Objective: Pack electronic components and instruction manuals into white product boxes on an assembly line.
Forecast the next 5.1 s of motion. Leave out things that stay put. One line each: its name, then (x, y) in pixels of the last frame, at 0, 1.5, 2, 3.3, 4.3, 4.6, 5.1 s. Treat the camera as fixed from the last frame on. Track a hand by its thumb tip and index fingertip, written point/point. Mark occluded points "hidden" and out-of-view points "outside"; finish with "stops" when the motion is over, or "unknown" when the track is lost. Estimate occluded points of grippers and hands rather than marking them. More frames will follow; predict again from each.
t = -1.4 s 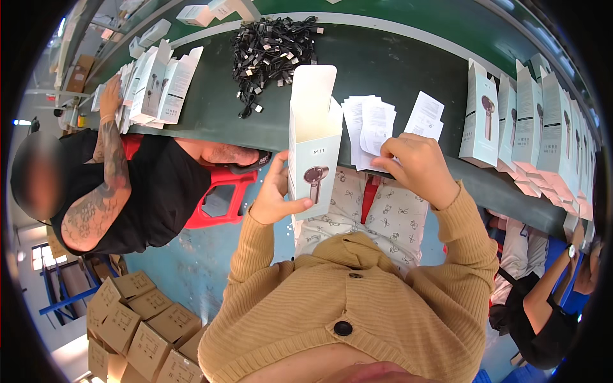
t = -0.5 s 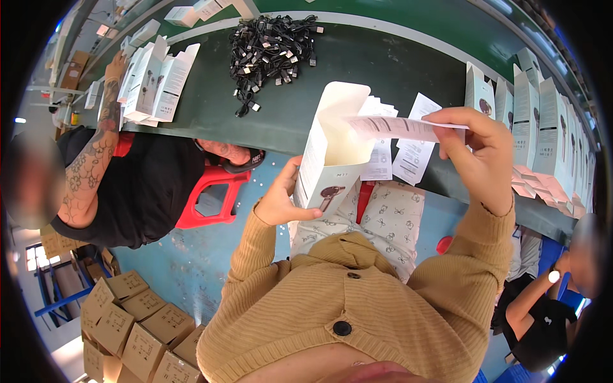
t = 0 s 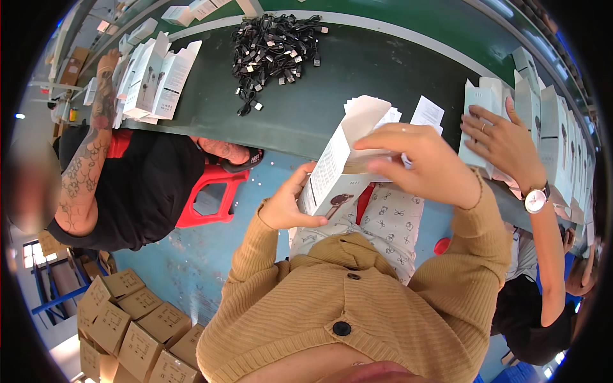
white product box: (343, 165) (321, 153) (367, 160) (512, 160) stops
white product box: hidden hidden hidden (192, 80) (197, 83) (201, 102) (299, 153)
paper instruction manual: (369, 158) (309, 164) (352, 169) hidden hidden hidden hidden
black USB cable: hidden (332, 41) (354, 189) hidden hidden hidden hidden
left hand: (326, 223)/(323, 166) (318, 205)/(300, 158) (352, 225)/(340, 165) (236, 330)/(196, 305) (203, 89)/(172, 73) (217, 131)/(185, 111) (299, 203)/(273, 157)
right hand: (375, 169)/(363, 145) (344, 51)/(342, 40) (398, 206)/(392, 167) (450, 139)/(463, 112) (356, 172)/(361, 147) (356, 165)/(360, 142) (363, 153)/(360, 145)

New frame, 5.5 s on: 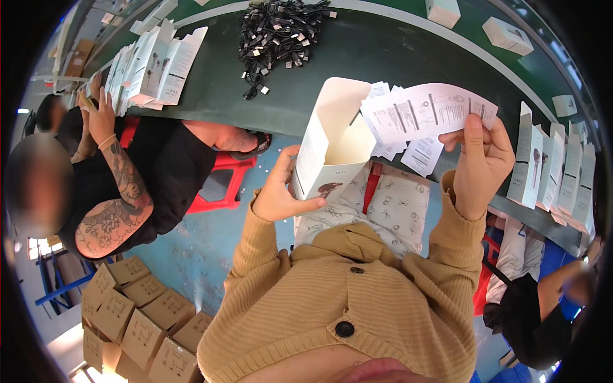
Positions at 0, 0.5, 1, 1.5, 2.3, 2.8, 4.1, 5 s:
white product box: (332, 146) (328, 149) (325, 152) (317, 152) (410, 145) (532, 159) hidden hidden
white product box: (182, 69) (182, 69) (182, 69) (182, 69) (182, 69) (182, 69) (211, 43) (295, 138)
paper instruction manual: (428, 112) (382, 125) hidden hidden hidden hidden hidden hidden
right hand: (464, 117)/(461, 101) (420, 121)/(415, 108) (354, 37)/(351, 22) (355, 20)/(361, 20) (398, 230)/(432, 187) (515, 176)/(532, 175) (386, 157)/(392, 141) (382, 158)/(384, 138)

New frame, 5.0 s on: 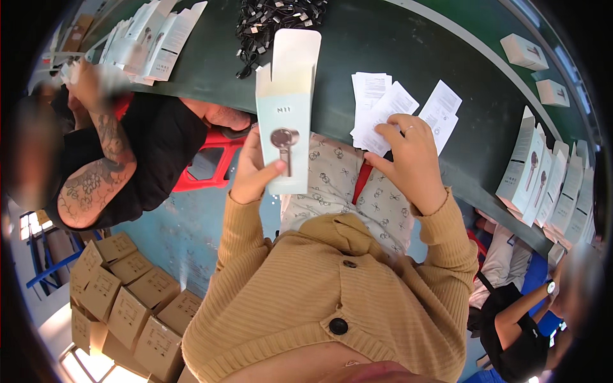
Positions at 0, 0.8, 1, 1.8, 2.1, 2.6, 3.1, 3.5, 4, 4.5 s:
white product box: (286, 123) (317, 145) (305, 139) (366, 151) (368, 156) (343, 150) (280, 157) (292, 142) (362, 166) (535, 180)
paper instruction manual: (387, 115) (383, 118) (381, 118) (471, 105) (419, 126) (329, 129) (299, 140) (285, 145) (337, 189) hidden
black USB cable: hidden hidden hidden hidden hidden hidden (253, 66) (263, 36) (336, 179) hidden
left hand: (286, 162)/(273, 123) (301, 194)/(330, 143) (291, 187)/(331, 130) (335, 212)/(337, 149) (335, 214)/(340, 152) (318, 206)/(315, 150) (285, 207)/(277, 156) (293, 199)/(281, 146) (337, 215)/(332, 154) (392, 206)/(397, 140)
right hand: (377, 152)/(382, 131) (381, 158)/(387, 154) (377, 158)/(384, 147) (534, 127)/(540, 108) (468, 117)/(459, 101) (346, 116)/(342, 105) (259, 66)/(251, 56) (272, 45)/(264, 34) (389, 234)/(351, 210) (536, 185)/(571, 158)

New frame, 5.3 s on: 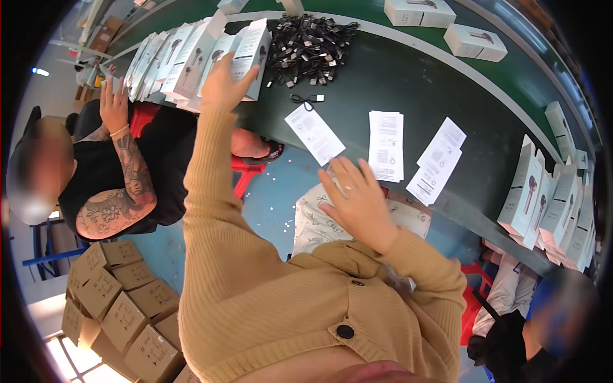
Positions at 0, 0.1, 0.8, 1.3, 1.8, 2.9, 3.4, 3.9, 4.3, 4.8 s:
white product box: (250, 59) (252, 60) (336, 155) (325, 178) (307, 182) (547, 201) hidden hidden hidden hidden
white product box: hidden hidden hidden hidden hidden (234, 72) (241, 89) (254, 135) (292, 145) (329, 165)
paper instruction manual: (314, 133) (312, 130) (425, 130) (315, 182) hidden hidden hidden hidden hidden hidden
black USB cable: (306, 100) (306, 100) (306, 100) (306, 100) (319, 103) hidden hidden hidden hidden hidden
left hand: (254, 69)/(227, 52) (259, 67)/(231, 51) (314, 212)/(307, 153) (321, 237)/(312, 186) (307, 225)/(290, 183) (338, 165)/(313, 108) (242, 95)/(215, 68) (260, 156)/(235, 126) (294, 178)/(273, 142) (321, 198)/(314, 155)
right hand: (332, 204)/(330, 170) (320, 179)/(318, 152) (463, 153)/(459, 133) (362, 130)/(358, 107) (349, 106)/(342, 98) (546, 203)/(560, 192) (374, 184)/(374, 159) (361, 174)/(372, 157) (383, 159)/(387, 161) (392, 169)/(398, 171)

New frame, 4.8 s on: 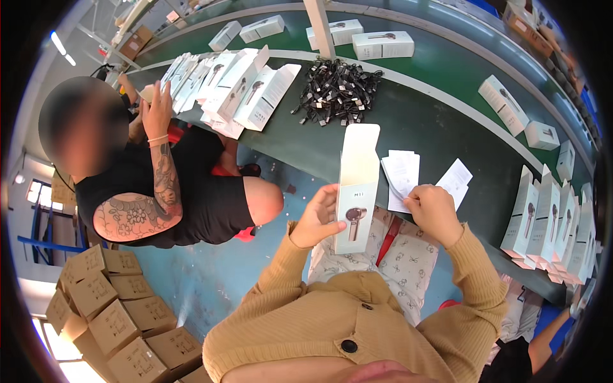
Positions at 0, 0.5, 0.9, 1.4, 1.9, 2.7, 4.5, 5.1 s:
white product box: (356, 193) (374, 203) (384, 224) (367, 202) (348, 192) (351, 191) (502, 203) (502, 203)
white product box: hidden hidden hidden hidden hidden (261, 102) (277, 96) (281, 99)
paper instruction manual: (399, 180) (430, 171) (449, 182) (384, 173) hidden hidden hidden hidden
left hand: (345, 224)/(340, 185) (354, 234)/(351, 189) (361, 246)/(367, 201) (351, 217)/(361, 173) (324, 219)/(338, 179) (327, 221)/(334, 179) (293, 106)/(269, 88) (291, 133)/(256, 111)
right hand: (409, 200)/(414, 202) (441, 182)/(440, 174) (487, 175)/(481, 165) (387, 168)/(384, 164) (362, 117)/(358, 106) (369, 91)/(359, 84) (403, 208)/(399, 188) (404, 202)/(405, 198)

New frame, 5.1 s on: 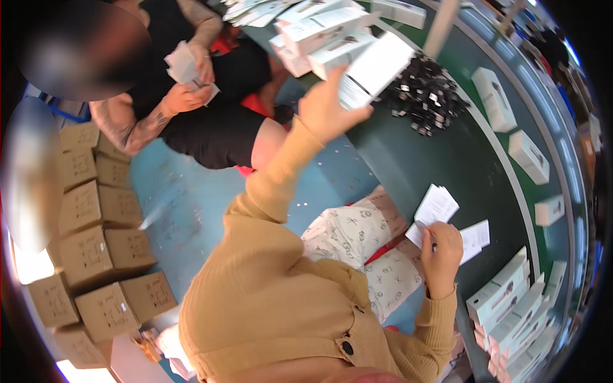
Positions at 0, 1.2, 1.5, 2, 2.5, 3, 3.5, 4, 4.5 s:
white product box: (375, 72) (436, 165) (439, 165) (451, 179) (451, 180) (451, 184) (454, 175) (453, 178) (447, 178)
paper instruction manual: (431, 215) (517, 213) (526, 143) (507, 143) (506, 146) (493, 144) (477, 155) (461, 165) (445, 175)
black USB cable: hidden hidden hidden hidden hidden hidden (452, 113) (533, 131) hidden
left hand: (368, 110)/(346, 67) (414, 168)/(429, 172) (404, 177)/(425, 176) (406, 203)/(432, 179) (408, 202)/(432, 177) (412, 203)/(433, 176) (411, 204)/(434, 174) (402, 212)/(429, 172) (394, 216)/(426, 176)
right hand: (428, 233)/(431, 231) (531, 232)/(533, 222) (546, 161)/(544, 151) (528, 144)/(521, 137) (534, 140)/(527, 134) (508, 146)/(503, 136) (455, 113)/(457, 117) (540, 143)/(540, 133) (476, 198)/(494, 149)

